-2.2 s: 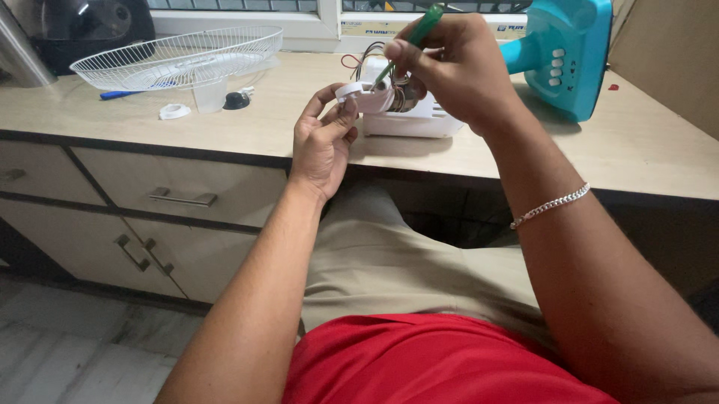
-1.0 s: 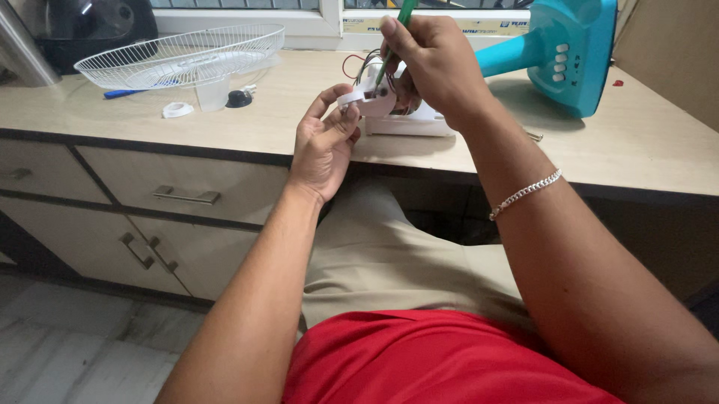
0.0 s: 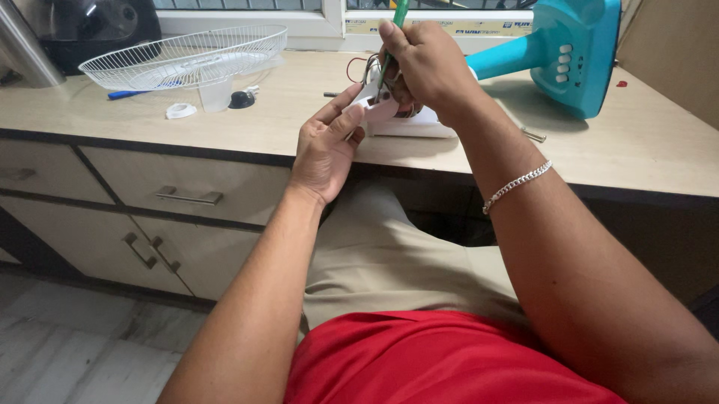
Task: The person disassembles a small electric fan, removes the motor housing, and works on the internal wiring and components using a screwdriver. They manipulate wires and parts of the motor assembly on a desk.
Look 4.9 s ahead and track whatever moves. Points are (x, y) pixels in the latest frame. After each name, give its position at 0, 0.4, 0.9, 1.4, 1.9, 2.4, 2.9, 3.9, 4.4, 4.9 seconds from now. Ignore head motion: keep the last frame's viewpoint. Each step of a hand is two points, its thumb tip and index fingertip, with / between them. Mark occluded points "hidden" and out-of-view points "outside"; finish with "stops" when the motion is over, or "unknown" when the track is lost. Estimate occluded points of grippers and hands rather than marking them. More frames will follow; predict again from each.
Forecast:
green screwdriver: (391, 43) (398, 54) (401, 59) (422, 49) (415, 60) (415, 58) (413, 63) (417, 62) (417, 73) (425, 79)
left hand: (358, 113)/(362, 87) (361, 118)/(365, 87) (357, 117)/(363, 85) (357, 103)/(351, 91) (361, 101)/(351, 89) (360, 102)/(352, 88) (357, 97)/(352, 86) (353, 95)/(349, 86) (359, 106)/(368, 77) (368, 116)/(368, 81)
right hand: (383, 22)/(386, 67) (388, 31)/(397, 80) (390, 38)/(397, 78) (408, 39)/(413, 44) (401, 59)/(407, 56) (398, 60)/(407, 60) (394, 68)/(400, 65) (407, 50)/(406, 60) (414, 57)/(407, 74) (423, 58)/(416, 80)

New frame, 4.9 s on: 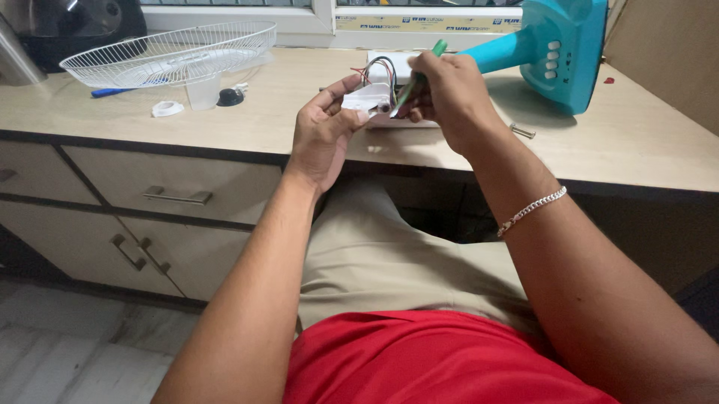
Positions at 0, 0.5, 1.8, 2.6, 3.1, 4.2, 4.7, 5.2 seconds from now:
green screwdriver: (418, 76) (434, 71) (432, 49) (406, 59) (392, 17) (365, 38) (397, 34) (399, 77)
left hand: (361, 114)/(360, 79) (365, 103)/(358, 75) (363, 101)/(351, 74) (350, 90)/(338, 70) (346, 96)/(336, 72) (350, 105)/(345, 76) (342, 102)/(341, 80) (342, 94)/(344, 77)
right hand: (416, 55)/(410, 77) (395, 82)/(395, 84) (421, 30)/(420, 44) (400, 52)/(400, 58) (353, 30)/(361, 13) (351, 55)/(351, 45) (367, 2)/(365, 16) (366, 91)/(374, 80)

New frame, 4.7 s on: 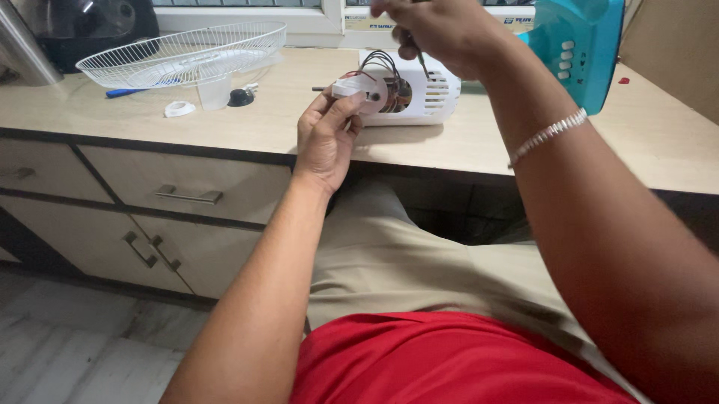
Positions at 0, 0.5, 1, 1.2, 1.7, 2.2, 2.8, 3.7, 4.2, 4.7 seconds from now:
green screwdriver: (410, 34) (412, 77) (402, 84) (398, 88) (390, 90) (387, 91) (401, 69) (446, 48) (420, 52) (415, 47)
left hand: (354, 102)/(352, 80) (354, 94)/(356, 77) (359, 92)/(356, 84) stops
right hand: (381, 2)/(378, 16) (378, 91)/(387, 80) (374, 89)/(376, 80) (373, 92)/(377, 87) (370, 90)/(374, 86) (365, 103)/(376, 89) (372, 82)/(376, 62) (440, 25)/(428, 44) (420, 36)/(415, 51) (411, 26)/(414, 49)

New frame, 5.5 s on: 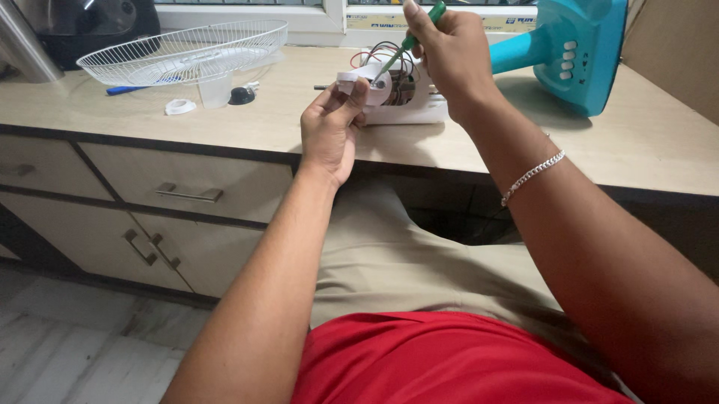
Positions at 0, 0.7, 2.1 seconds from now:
green screwdriver: (411, 39) (414, 40) (404, 76)
left hand: (361, 87)/(361, 80) (369, 82)/(329, 57) (378, 82)/(346, 61)
right hand: (409, 9)/(409, 45) (417, 7)/(411, 44) (384, 87)/(381, 67)

